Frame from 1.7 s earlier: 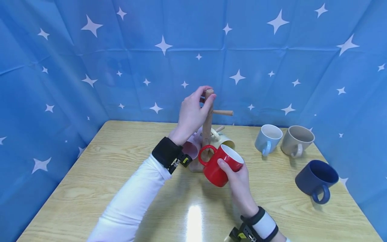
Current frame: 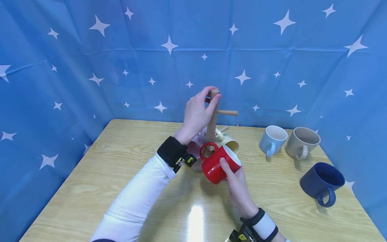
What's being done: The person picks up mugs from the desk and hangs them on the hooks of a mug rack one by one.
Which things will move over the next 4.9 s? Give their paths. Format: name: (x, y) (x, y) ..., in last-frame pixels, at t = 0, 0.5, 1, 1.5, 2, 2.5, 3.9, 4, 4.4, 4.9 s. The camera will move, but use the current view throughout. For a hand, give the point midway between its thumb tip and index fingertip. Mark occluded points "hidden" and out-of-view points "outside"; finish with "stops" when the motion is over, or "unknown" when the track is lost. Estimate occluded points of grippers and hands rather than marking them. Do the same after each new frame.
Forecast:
red mug: (220, 164) (218, 163) (216, 161) (216, 161) (216, 161) (215, 161) (212, 162) stops
left hand: (218, 95) (218, 95) (218, 95) (218, 95) (218, 95) (218, 95) (218, 96) (218, 96) (216, 93) (200, 100)

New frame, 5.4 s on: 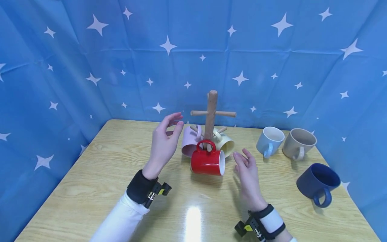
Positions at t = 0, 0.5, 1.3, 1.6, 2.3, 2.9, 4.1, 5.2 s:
light blue mug: (270, 142) (270, 142) (270, 142) (270, 142) (269, 141) (268, 143) (267, 143) (239, 145)
left hand: (183, 119) (184, 138) (187, 143) (186, 143) (187, 142) (187, 143) (188, 142) (201, 139)
right hand: (239, 150) (248, 143) (273, 142) (272, 144) (267, 151) (268, 149) (285, 144) (264, 140)

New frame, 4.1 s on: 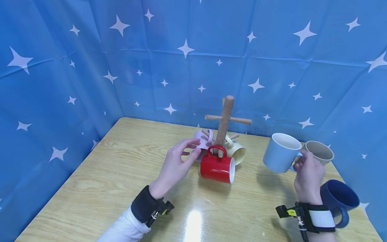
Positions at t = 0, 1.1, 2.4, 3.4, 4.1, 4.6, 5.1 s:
light blue mug: (282, 153) (255, 154) (223, 156) (215, 156) (213, 155) (208, 153) (207, 151)
left hand: (199, 146) (215, 143) (222, 147) (218, 146) (215, 144) (210, 141) (209, 140)
right hand: (301, 156) (280, 150) (246, 150) (238, 154) (231, 149) (245, 127) (242, 105)

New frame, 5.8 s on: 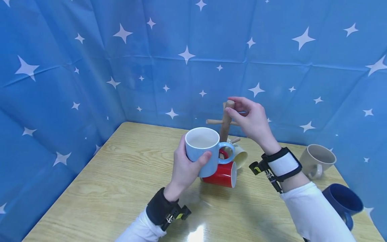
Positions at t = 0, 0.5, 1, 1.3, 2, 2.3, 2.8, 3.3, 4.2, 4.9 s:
light blue mug: (203, 151) (196, 148) (193, 145) (191, 142) (192, 137) (192, 137) (194, 136) (197, 137) (203, 137) (205, 137)
left hand: (204, 140) (197, 135) (188, 133) (184, 130) (183, 125) (183, 125) (184, 127) (188, 128) (194, 128) (197, 127)

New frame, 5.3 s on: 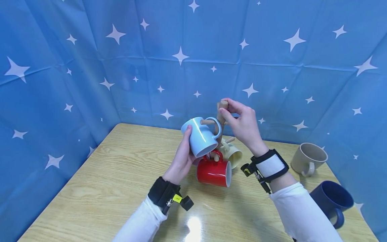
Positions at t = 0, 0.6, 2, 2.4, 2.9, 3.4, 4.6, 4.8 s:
left hand: (192, 128) (193, 127) (193, 126) (192, 127) (192, 127) (191, 127) (181, 137) (181, 140)
right hand: (221, 106) (220, 106) (220, 106) (220, 107) (220, 108) (221, 107) (286, 144) (294, 150)

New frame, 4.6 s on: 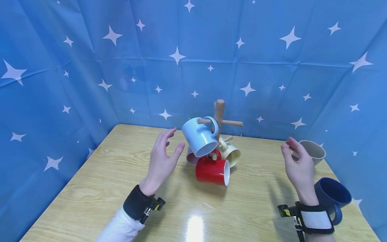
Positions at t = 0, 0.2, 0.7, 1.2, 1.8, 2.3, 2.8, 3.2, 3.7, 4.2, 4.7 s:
gray-beige mug: (311, 153) (311, 153) (311, 153) (307, 153) (306, 155) (301, 157) (286, 158) (275, 159) (271, 159) (272, 158) (267, 156)
left hand: (179, 136) (179, 138) (178, 139) (178, 139) (178, 139) (178, 139) (179, 140) (180, 140) (180, 140) (182, 140) (191, 143)
right hand: (284, 141) (292, 147) (300, 154) (302, 156) (297, 158) (290, 164) (283, 165) (278, 168) (282, 163) (289, 161) (290, 157)

